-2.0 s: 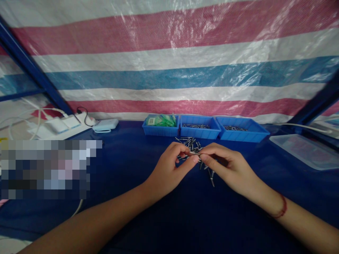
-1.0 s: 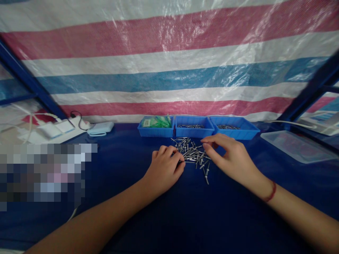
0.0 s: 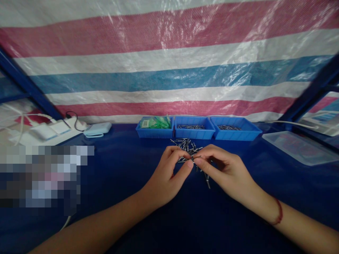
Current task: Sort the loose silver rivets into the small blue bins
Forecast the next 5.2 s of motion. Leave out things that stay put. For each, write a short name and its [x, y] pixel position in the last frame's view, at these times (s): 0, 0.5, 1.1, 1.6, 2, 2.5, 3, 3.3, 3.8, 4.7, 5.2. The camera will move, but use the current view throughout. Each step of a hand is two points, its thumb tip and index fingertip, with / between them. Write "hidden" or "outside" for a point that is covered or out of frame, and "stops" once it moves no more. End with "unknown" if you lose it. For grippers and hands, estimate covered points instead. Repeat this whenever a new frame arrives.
silver rivet: [193, 158] [192, 158] [211, 127] hidden hidden hidden hidden hidden hidden hidden hidden
silver rivet: hidden hidden hidden hidden hidden [191, 163] [192, 164] [192, 163] [191, 161] [199, 138] hidden
left hand: [189, 162]/[191, 161] [188, 161]/[190, 160] [190, 166]/[192, 154] [207, 196]/[209, 189] [196, 182]/[197, 181] [189, 167]/[191, 164] [193, 167]/[192, 166] [193, 167]/[193, 168] [192, 165]/[192, 167] [188, 160]/[186, 156] [202, 183]/[211, 178]
right hand: [196, 161]/[194, 162] [196, 161]/[194, 160] [218, 133]/[215, 137] [230, 127]/[231, 131] [207, 146]/[207, 149] [199, 157]/[195, 156] [193, 161]/[190, 162] [193, 162]/[191, 164] [194, 163]/[191, 163] [207, 143]/[205, 148] [224, 128]/[224, 135]

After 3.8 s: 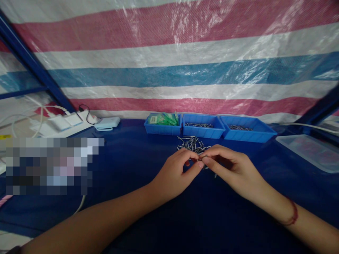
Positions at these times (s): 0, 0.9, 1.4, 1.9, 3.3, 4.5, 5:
silver rivet: [201, 159] [209, 136] hidden hidden hidden hidden hidden
left hand: [201, 162]/[201, 164] [198, 157]/[195, 153] [211, 181]/[220, 177] [213, 185]/[209, 183] [203, 162]/[203, 165] stops
right hand: [204, 160]/[201, 161] [219, 141]/[216, 146] [236, 127]/[235, 135] [225, 137]/[224, 144] [204, 159]/[201, 159] [202, 160]/[200, 160] [203, 160]/[199, 160]

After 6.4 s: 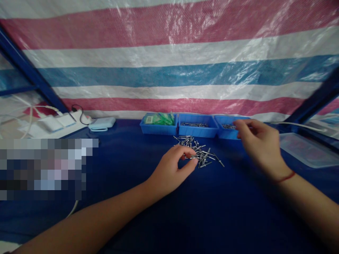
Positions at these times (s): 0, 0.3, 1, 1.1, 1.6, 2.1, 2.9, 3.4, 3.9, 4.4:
left hand: [195, 160]/[195, 156] [203, 177]/[208, 168] [194, 166]/[192, 167] [194, 166]/[193, 164] [192, 166]/[191, 166] [190, 165]/[191, 162] [193, 157]/[193, 158] [196, 161]/[197, 166] [197, 162]/[197, 162] [191, 159]/[191, 157]
right hand: [235, 124]/[232, 128] [239, 121]/[235, 129] [208, 145]/[206, 147] [206, 146]/[204, 150] [203, 149]/[202, 152] [203, 149]/[201, 153] [200, 154]/[200, 157] [199, 157]/[198, 157] stops

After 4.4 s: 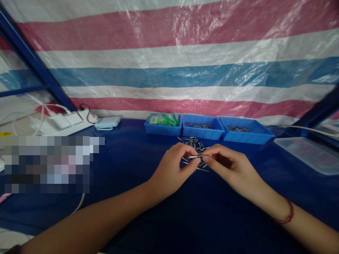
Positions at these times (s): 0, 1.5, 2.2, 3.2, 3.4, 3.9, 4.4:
silver rivet: hidden [197, 157] [201, 158] [236, 122] hidden hidden hidden
left hand: [196, 160]/[196, 158] [194, 157]/[196, 157] [201, 163]/[203, 163] [199, 168]/[199, 156] [198, 170]/[198, 163] [195, 156]/[196, 158] [199, 161]/[200, 159]
right hand: [204, 159]/[202, 159] [209, 154]/[205, 149] [206, 160]/[204, 162] [234, 129]/[231, 134] [242, 126]/[236, 134] [210, 148]/[207, 150] [204, 160]/[201, 156]

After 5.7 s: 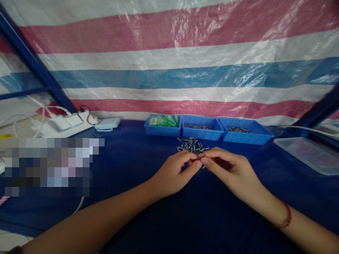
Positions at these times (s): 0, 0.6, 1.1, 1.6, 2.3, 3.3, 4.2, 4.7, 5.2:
silver rivet: hidden hidden hidden hidden hidden [198, 161] [196, 161] [198, 159] [210, 146]
left hand: [201, 162]/[202, 167] [198, 161]/[199, 161] [196, 158]/[195, 156] [197, 168]/[201, 168] [187, 158]/[190, 158] [197, 162]/[199, 162] [196, 157]/[195, 158] [196, 158]/[197, 157] [195, 154]/[195, 150]
right hand: [202, 161]/[199, 160] [203, 160]/[200, 158] [202, 158]/[199, 159] [246, 123]/[245, 131] [219, 139]/[216, 151] [200, 162]/[200, 169] [198, 166]/[194, 171] [201, 162]/[197, 164] [219, 147]/[218, 153]

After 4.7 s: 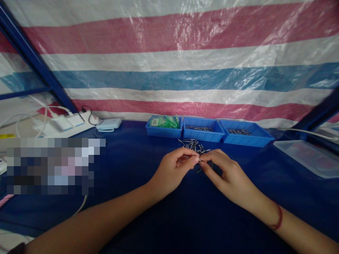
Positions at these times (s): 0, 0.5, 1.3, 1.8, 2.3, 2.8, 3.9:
silver rivet: [200, 161] [212, 148] hidden hidden hidden hidden hidden
silver rivet: hidden hidden hidden [201, 162] [200, 162] [201, 164] [208, 159]
left hand: [198, 159]/[199, 159] [197, 156]/[197, 152] [196, 167]/[200, 166] [197, 164]/[199, 151] [199, 160]/[199, 163] stops
right hand: [203, 164]/[199, 166] [221, 149]/[221, 155] [216, 150]/[212, 144] [204, 166]/[198, 165] [200, 169]/[198, 176] [200, 168]/[198, 178] [210, 163]/[208, 166]

